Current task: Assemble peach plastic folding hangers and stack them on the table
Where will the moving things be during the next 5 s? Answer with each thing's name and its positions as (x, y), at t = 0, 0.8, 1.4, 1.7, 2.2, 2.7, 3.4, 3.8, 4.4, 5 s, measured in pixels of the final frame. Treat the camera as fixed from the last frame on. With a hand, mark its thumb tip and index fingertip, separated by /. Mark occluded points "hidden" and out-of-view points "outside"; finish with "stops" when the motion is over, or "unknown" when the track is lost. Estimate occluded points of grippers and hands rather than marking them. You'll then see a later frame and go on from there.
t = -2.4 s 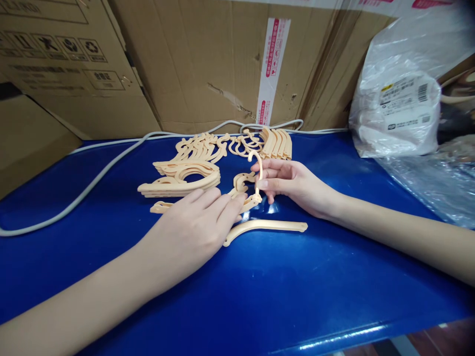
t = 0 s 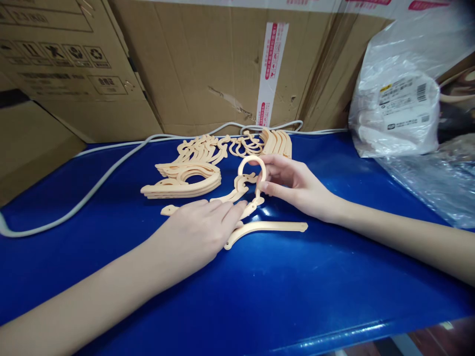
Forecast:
left hand: (235, 215)/(244, 204) (238, 213)/(240, 211) (239, 215)/(238, 210) (238, 216)/(237, 207) (240, 216)/(238, 209) (237, 215)/(239, 207) (239, 216)/(240, 212) (235, 215)/(241, 212) (237, 217)/(241, 213) (239, 219)/(237, 221)
right hand: (255, 191)/(249, 171) (262, 181)/(257, 159) (255, 186)/(245, 164) (254, 187)/(247, 167) (255, 188)/(250, 167) (255, 188)/(248, 166) (254, 188)/(242, 167) (257, 188)/(246, 167) stops

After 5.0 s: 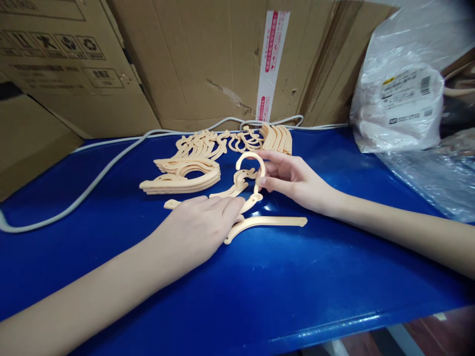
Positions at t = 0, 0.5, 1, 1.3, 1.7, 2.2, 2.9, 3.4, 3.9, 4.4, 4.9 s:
peach plastic hanger hook: (261, 169) (264, 167) (237, 161) (228, 163) (229, 161) (239, 167) (243, 170) (240, 170) (242, 175) (242, 176) (244, 172)
curved peach hanger arm: (212, 209) (207, 209) (200, 220) (188, 244) (187, 230) (192, 232) (195, 236) (193, 235) (191, 235) (192, 237) (199, 235)
curved peach hanger arm: (266, 221) (266, 221) (262, 221) (260, 211) stops
left hand: (239, 212)/(237, 215) (236, 210)/(241, 198) (241, 197)/(235, 207) (243, 199)/(233, 209) (239, 193)/(237, 199) (239, 189)/(238, 204) (241, 198)/(237, 208) (240, 197)/(239, 203) (241, 198)/(244, 202) (243, 203)/(238, 202) (245, 204)/(236, 209)
right hand: (257, 183)/(243, 159) (255, 184)/(250, 159) (247, 234)/(247, 218) (250, 213)/(252, 214) (261, 205)/(255, 214) (248, 216)/(255, 210) (247, 217)/(254, 208) (247, 216)/(254, 208) (248, 215)/(253, 207) (246, 216)/(252, 207) (247, 219)/(250, 207)

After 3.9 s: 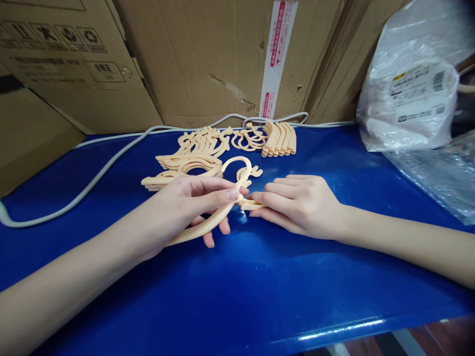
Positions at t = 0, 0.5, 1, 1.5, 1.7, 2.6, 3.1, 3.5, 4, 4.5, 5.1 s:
peach plastic hanger hook: (247, 171) (247, 172) (249, 168) (253, 169) (254, 169) (256, 176) (260, 184) (262, 186) (267, 189) (269, 192) (261, 190)
curved peach hanger arm: (193, 233) (194, 236) (201, 234) (207, 229) (212, 225) (213, 218) (199, 218) stops
curved peach hanger arm: (267, 206) (266, 206) (267, 207) (267, 209) (268, 209) (269, 209) (278, 198) (277, 187) (276, 185) (274, 187) (269, 170)
left hand: (246, 196)/(248, 200) (248, 200)/(242, 200) (250, 202)/(240, 207) (246, 203)/(245, 213) (244, 201)/(246, 216) (244, 203)/(242, 227) (246, 216)/(230, 232) (246, 218)/(231, 232) (248, 223)/(236, 237) (248, 224)/(241, 237) (247, 215)/(242, 222)
right hand: (253, 213)/(258, 205) (250, 215)/(256, 205) (252, 218)/(254, 205) (253, 219)/(256, 209) (254, 217)/(259, 211) (255, 218)/(263, 216) (246, 225)/(273, 203) (245, 229)/(253, 166) (247, 236)/(249, 165) (249, 234)/(248, 178) (260, 195)/(258, 196)

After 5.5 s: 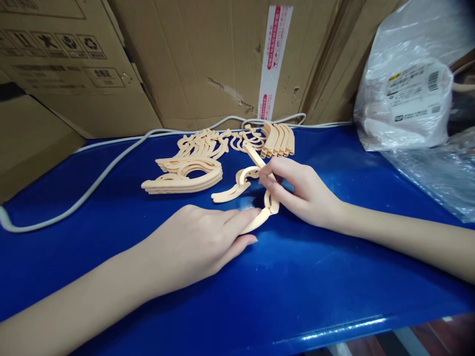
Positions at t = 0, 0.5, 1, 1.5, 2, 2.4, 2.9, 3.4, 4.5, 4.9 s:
peach plastic hanger hook: (261, 180) (260, 165) (266, 170) (265, 173) (264, 178) (261, 178) (262, 177) (272, 171) (278, 179) (276, 178)
curved peach hanger arm: (236, 229) (255, 222) (275, 219) (277, 219) (276, 217) (274, 217) (268, 211) (270, 210) (278, 210) (280, 212)
curved peach hanger arm: (263, 168) (264, 154) (265, 158) (266, 163) (265, 172) (263, 171) (266, 170) (281, 166) stops
small peach hanger clip: (240, 178) (240, 178) (240, 178) (231, 185) (226, 194) (228, 196) (226, 198) (231, 200) (232, 215) (234, 194)
left hand: (253, 233)/(259, 218) (250, 230)/(253, 222) (247, 225)/(260, 208) (244, 218)/(246, 203) (228, 209)/(222, 214) (232, 207)/(226, 195) (225, 208)/(224, 200) (230, 207)/(228, 198) (237, 214)/(230, 224) (231, 199)/(232, 205)
right hand: (266, 183)/(264, 189) (279, 169)/(264, 170) (274, 169)/(274, 172) (278, 174)/(279, 173) (275, 176)/(269, 172) (269, 168)/(287, 187) (267, 219)/(265, 216) (270, 219)/(269, 216) (275, 215)/(269, 209) (274, 219)/(259, 203)

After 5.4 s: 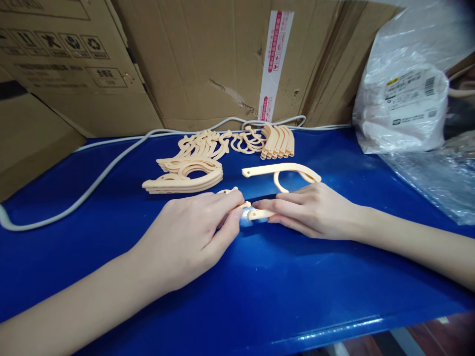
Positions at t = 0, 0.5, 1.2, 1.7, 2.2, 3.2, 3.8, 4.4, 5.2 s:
peach plastic hanger hook: (277, 178) (275, 177) (271, 179) (270, 182) (270, 181) (268, 184) (270, 184) (270, 180) (265, 170)
curved peach hanger arm: (278, 212) (277, 213) (275, 211) (275, 212) (274, 212) (275, 213) (277, 214) (277, 216) (272, 201)
curved peach hanger arm: (282, 167) (280, 164) (277, 168) (275, 173) (275, 171) (273, 176) (274, 175) (274, 171) (267, 161)
small peach hanger clip: (240, 208) (241, 214) (240, 215) (243, 216) (240, 218) (240, 222) (241, 223) (239, 228) (230, 217)
left hand: (239, 208)/(240, 214) (242, 214)/(237, 235) (240, 216)/(231, 221) (234, 213)/(225, 226) (249, 216)/(231, 219) (243, 217)/(227, 225) (245, 216)/(227, 227) (245, 221)/(227, 233) (236, 208)/(220, 218)
right hand: (273, 220)/(255, 206) (273, 221)/(254, 206) (268, 219)/(257, 209) (268, 220)/(256, 210) (268, 220)/(258, 209) (270, 222)/(256, 214) (271, 222)/(257, 212) (272, 224)/(256, 213) (281, 202)/(270, 192)

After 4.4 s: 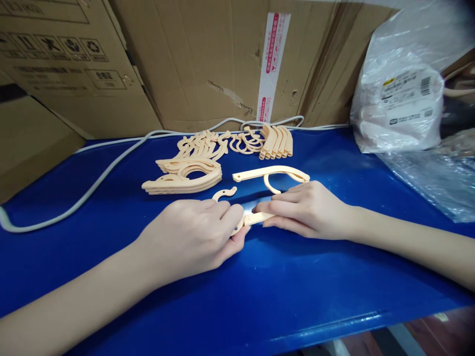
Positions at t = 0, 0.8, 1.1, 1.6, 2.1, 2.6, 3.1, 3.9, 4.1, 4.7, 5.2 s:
peach plastic hanger hook: (267, 179) (262, 169) (261, 169) (258, 175) (256, 169) (257, 167) (258, 168) (255, 181) (254, 189) (253, 204) hidden
curved peach hanger arm: (274, 215) (268, 199) (268, 198) (277, 229) (265, 242) (264, 245) (260, 242) (255, 220) (253, 219) (253, 223) (259, 248)
curved peach hanger arm: (271, 170) (263, 160) (261, 160) (259, 165) (261, 162) (264, 162) (266, 162) (259, 171) (252, 179) (253, 193) (263, 207)
small peach hanger clip: (237, 226) (228, 215) (226, 215) (238, 248) (232, 248) (245, 234) (248, 242) (250, 211) (248, 209) (253, 213) (261, 238)
left hand: (242, 220)/(225, 231) (234, 207)/(218, 216) (233, 205)/(218, 214) (238, 233)/(229, 241) (237, 219)/(251, 215) (240, 216)/(238, 217) (244, 223)/(247, 231) (248, 221)/(246, 213) (245, 217)/(244, 211) (246, 220)/(250, 214) (251, 250)/(253, 242)
right hand: (269, 222)/(254, 212) (278, 201)/(267, 191) (285, 174)/(278, 178) (277, 176)/(270, 185) (273, 182)/(266, 185) (273, 183)/(268, 187) (273, 183)/(267, 186) (276, 186)/(264, 187) (277, 191)/(264, 193) (277, 198)/(265, 203) (266, 211)/(257, 207)

